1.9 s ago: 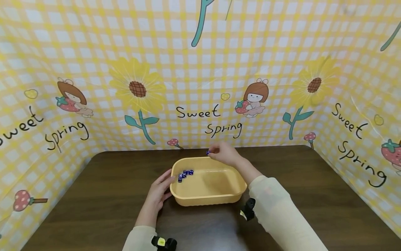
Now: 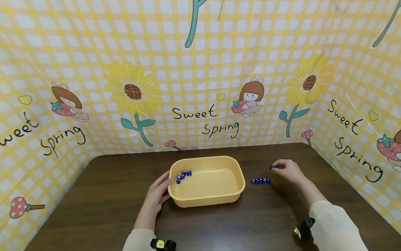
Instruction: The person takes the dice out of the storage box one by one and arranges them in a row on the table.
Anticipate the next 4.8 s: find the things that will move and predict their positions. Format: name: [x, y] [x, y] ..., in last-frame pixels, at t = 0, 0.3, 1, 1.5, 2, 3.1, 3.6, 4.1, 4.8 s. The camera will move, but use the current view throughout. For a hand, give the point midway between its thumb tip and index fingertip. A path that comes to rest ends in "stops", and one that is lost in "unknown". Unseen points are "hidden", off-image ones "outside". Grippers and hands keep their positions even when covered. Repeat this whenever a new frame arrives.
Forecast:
blue die with white pips: [272, 167] [273, 174] [273, 180] stops
right hand: [264, 167] [266, 174] [265, 179] [264, 180] [263, 179] [248, 144] [237, 139] [222, 140] [196, 152]

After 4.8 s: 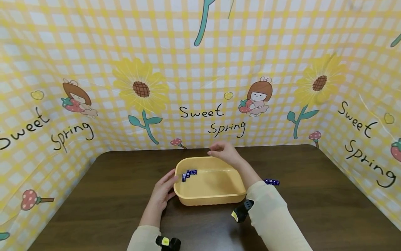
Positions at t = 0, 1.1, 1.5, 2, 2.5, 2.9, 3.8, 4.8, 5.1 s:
blue die with white pips: [184, 180] [184, 180] [184, 180] [184, 180] [183, 180] [183, 182] [184, 178] [203, 151] [209, 145]
right hand: [202, 151] [183, 173] [182, 176] [179, 179] [179, 182] [179, 183] [179, 178] [197, 151] [203, 146]

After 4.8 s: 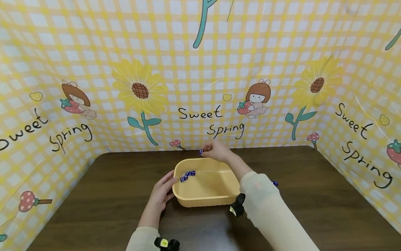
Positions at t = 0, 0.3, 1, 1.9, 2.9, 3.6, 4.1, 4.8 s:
blue die with white pips: [201, 152] [207, 146] [231, 140] [265, 153] [284, 179] [281, 183] stops
right hand: [195, 153] [201, 147] [225, 141] [258, 153] [276, 178] [274, 182] stops

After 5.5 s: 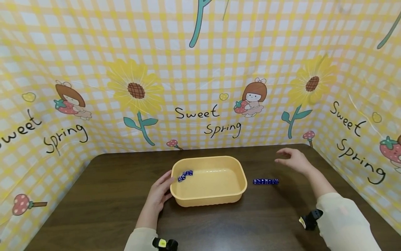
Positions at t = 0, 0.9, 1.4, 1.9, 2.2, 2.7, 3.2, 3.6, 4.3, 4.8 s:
right hand: [268, 156] [235, 133] [208, 137] [188, 153] [185, 160] [177, 171] [177, 175] [177, 176] [178, 179] [179, 180]

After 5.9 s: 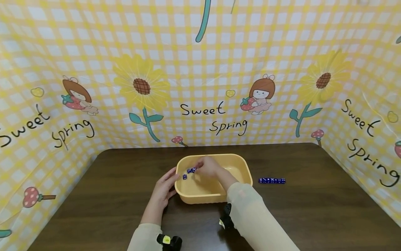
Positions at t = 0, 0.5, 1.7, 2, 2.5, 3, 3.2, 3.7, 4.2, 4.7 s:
blue die with white pips: [194, 169] [205, 159] [242, 143] [256, 144] [277, 153] [289, 168] [290, 172] [290, 180] stops
right hand: [189, 170] [198, 158] [235, 143] [249, 143] [270, 152] [281, 167] [282, 171] [282, 179] stops

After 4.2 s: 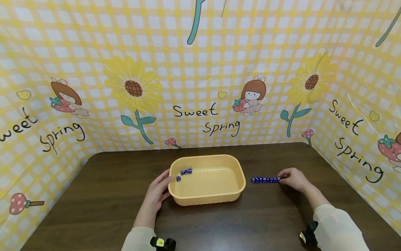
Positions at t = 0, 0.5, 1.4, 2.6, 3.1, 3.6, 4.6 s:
right hand: [271, 179] [271, 178] [268, 152] [241, 128] [214, 133] [190, 149] [175, 174]

